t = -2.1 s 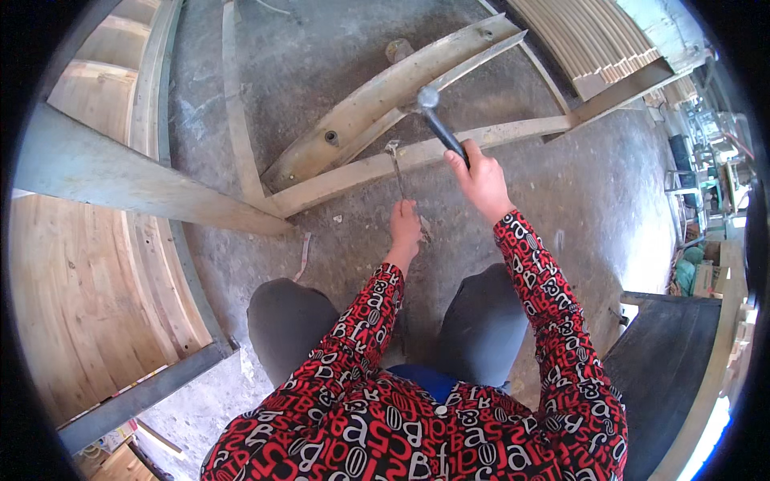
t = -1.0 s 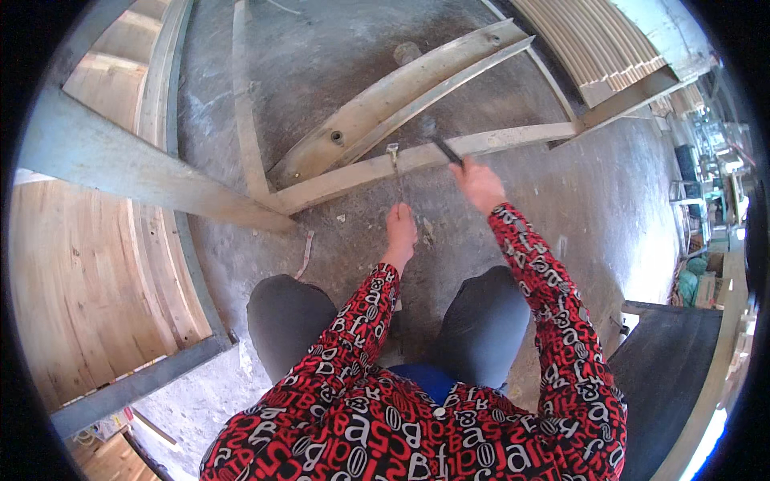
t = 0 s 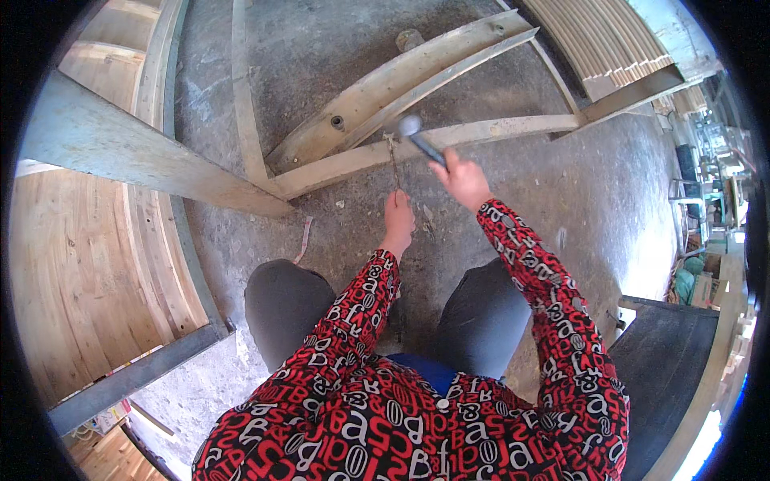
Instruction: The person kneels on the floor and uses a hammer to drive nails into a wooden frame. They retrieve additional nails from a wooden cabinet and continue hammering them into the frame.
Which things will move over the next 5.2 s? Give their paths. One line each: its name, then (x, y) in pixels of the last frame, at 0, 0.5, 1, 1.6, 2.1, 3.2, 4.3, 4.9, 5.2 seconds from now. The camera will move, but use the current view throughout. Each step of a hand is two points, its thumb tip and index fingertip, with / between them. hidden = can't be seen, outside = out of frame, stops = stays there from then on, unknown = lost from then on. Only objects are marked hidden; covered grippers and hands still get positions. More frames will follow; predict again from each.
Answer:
steel hammer with black handle: (425, 146) (433, 141) (430, 112) (442, 123) (536, 202) (488, 238) (492, 227) (490, 232) (499, 236)
thin metal rod with T-shaped head: (395, 165) (395, 157) (388, 159) (419, 181) (439, 235) (447, 244) (448, 241) (451, 239) (455, 237)
left hand: (401, 190)/(407, 199) (403, 186)/(410, 196) (394, 186)/(397, 191) (420, 205)/(418, 207) (427, 249)/(421, 254) (435, 251)/(425, 255) (434, 250)/(425, 255) (438, 248)/(428, 252) (438, 245)/(429, 249)
right hand: (433, 159)/(450, 157) (440, 153)/(457, 152) (433, 137)/(448, 139) (449, 147)/(463, 149) (525, 222)/(527, 228) (491, 251)/(500, 253) (495, 241)/(504, 245) (494, 239)/(504, 242) (498, 243)/(506, 248)

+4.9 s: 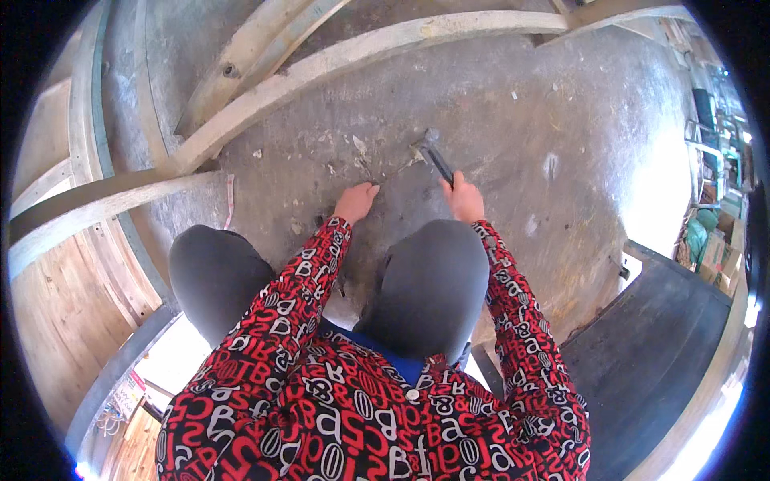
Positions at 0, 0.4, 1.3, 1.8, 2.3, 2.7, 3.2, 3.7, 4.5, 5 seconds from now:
steel hammer with black handle: (438, 160) (453, 164) (466, 147) (458, 187) (462, 180) (440, 181) (435, 168) (461, 179) (445, 187) (449, 166)
thin metal rod with T-shaped head: (397, 171) (401, 168) (390, 163) (396, 152) (396, 173) (393, 173) (393, 173) (398, 173) (400, 174) (384, 176)
left hand: (380, 184)/(372, 188) (378, 180)/(370, 185) (369, 178)/(361, 183) (369, 160)/(365, 159) (377, 195)/(374, 193) (374, 197)/(370, 193) (372, 198)/(367, 196) (376, 195)/(371, 191) (379, 195)/(375, 191) (365, 196)/(360, 193)
right hand: (443, 170)/(459, 172) (451, 173)/(465, 178) (463, 169)/(471, 181) (456, 205)/(464, 210) (449, 194)/(459, 197) (439, 198)/(448, 205) (438, 192)/(453, 193) (447, 186)/(460, 190) (447, 207)/(463, 206) (441, 188)/(451, 196)

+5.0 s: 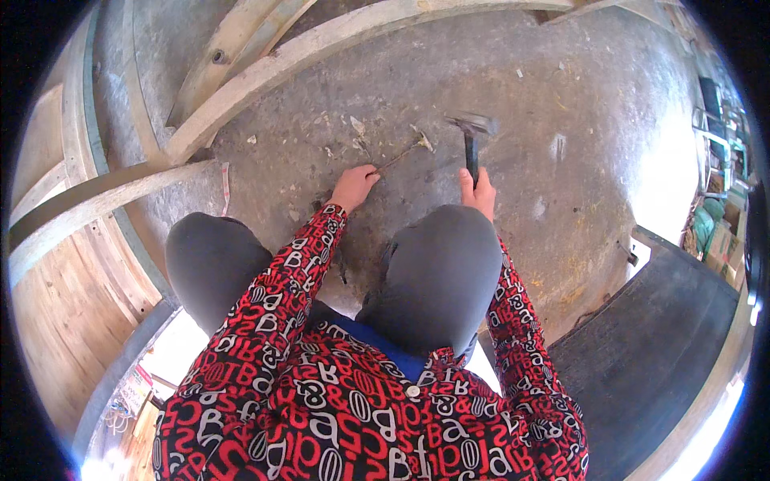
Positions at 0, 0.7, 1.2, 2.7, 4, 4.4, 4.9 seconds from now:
steel hammer with black handle: (470, 148) (475, 123) (296, 7) (293, 23) hidden hidden hidden
thin metal rod with T-shaped head: (401, 155) (330, 86) (291, 77) (313, 79) (391, 5) outside outside
left hand: (380, 175)/(374, 171) (334, 126)/(336, 123) (305, 101)/(317, 101) (321, 113)/(338, 113) (362, 62)/(371, 51) (340, 54)/(351, 41) (326, 38)/(334, 29)
right hand: (461, 171)/(470, 180) (470, 146)/(478, 156) (335, 37)/(360, 30) (333, 59)/(363, 63) outside outside outside

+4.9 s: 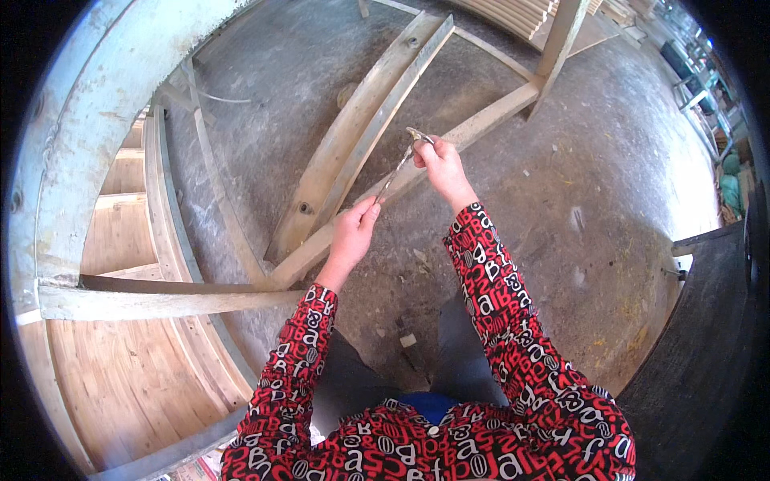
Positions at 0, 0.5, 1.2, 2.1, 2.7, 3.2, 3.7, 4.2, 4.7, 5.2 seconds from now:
steel hammer with black handle: hidden hidden (475, 282) (506, 207) (515, 216) (514, 220) (495, 225) (522, 210) (517, 224) (508, 261)
thin metal rod with T-shaped head: (396, 170) (396, 178) (449, 220) (452, 264) (447, 262) (462, 249) (464, 249) (458, 256) (460, 253) (461, 244)
left hand: (379, 204)/(381, 196) (380, 211)/(376, 203) (433, 243)/(439, 248) (445, 289)/(445, 293) (444, 284)/(444, 291) (457, 275)/(462, 284) (456, 275)/(453, 278) stops
right hand: (416, 142)/(414, 151) (421, 146)/(418, 159) (494, 216)/(497, 226) (500, 236)/(500, 242) (505, 242)/(511, 246) (514, 244)/(520, 248) (498, 242)/(507, 246) (516, 231)/(517, 240) (504, 240)/(509, 242) (511, 270)/(522, 264)

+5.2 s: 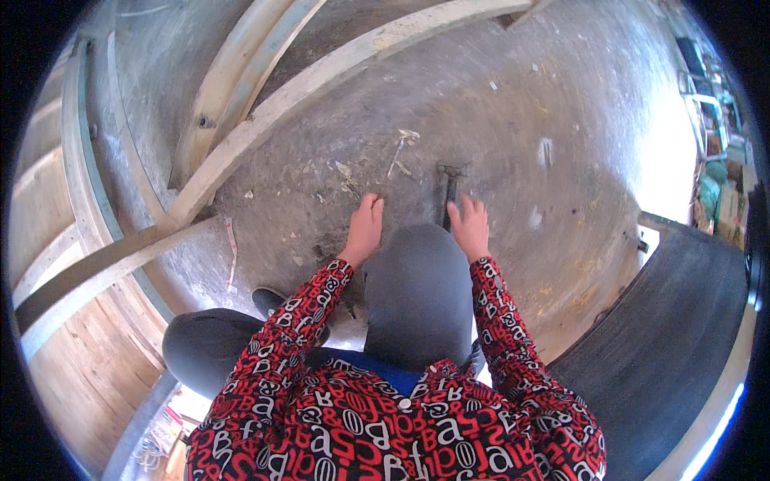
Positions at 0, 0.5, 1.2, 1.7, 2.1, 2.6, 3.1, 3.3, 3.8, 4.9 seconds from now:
steel hammer with black handle: (451, 190) hidden hidden hidden hidden hidden hidden hidden hidden (464, 208)
thin metal rod with T-shaped head: (393, 162) (389, 155) (404, 153) (396, 153) (402, 160) (402, 156) (405, 153) (406, 155) (409, 162) (383, 188)
left hand: (380, 200)/(377, 199) (380, 194)/(374, 187) (392, 192)/(387, 181) (385, 193)/(381, 182) (387, 198)/(385, 183) (385, 192)/(384, 177) (387, 191)/(384, 174) (389, 192)/(385, 175) (388, 197)/(388, 181) (370, 211)/(368, 209)
right hand: (454, 201)/(468, 195) (410, 121)/(403, 123) (432, 127)/(423, 115) (428, 123)/(417, 115) (430, 133)/(422, 127) (429, 132)/(425, 119) (438, 125)/(425, 116) (438, 128)/(425, 118) (442, 134)/(433, 132) (416, 182)/(414, 166)

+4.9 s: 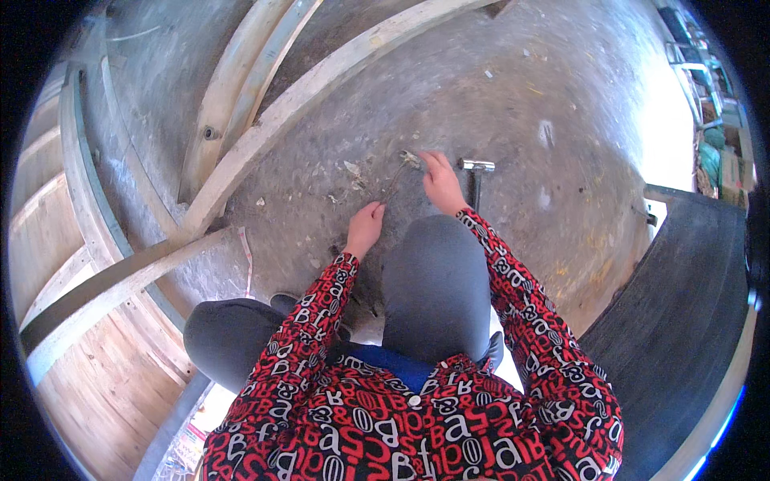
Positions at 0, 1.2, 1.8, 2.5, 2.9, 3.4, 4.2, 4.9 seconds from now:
thin metal rod with T-shaped head: (395, 180) (415, 171) (326, 169) (279, 245) (206, 440) outside hidden outside
left hand: (384, 205)/(382, 204) (400, 200)/(398, 203) (298, 204)/(296, 201) (267, 278)/(268, 273) (204, 473)/(208, 452) outside unknown
right hand: (427, 171)/(423, 155) (418, 148)/(421, 143) (502, 163)/(478, 172) (430, 194)/(406, 208) outside/(223, 95) unknown

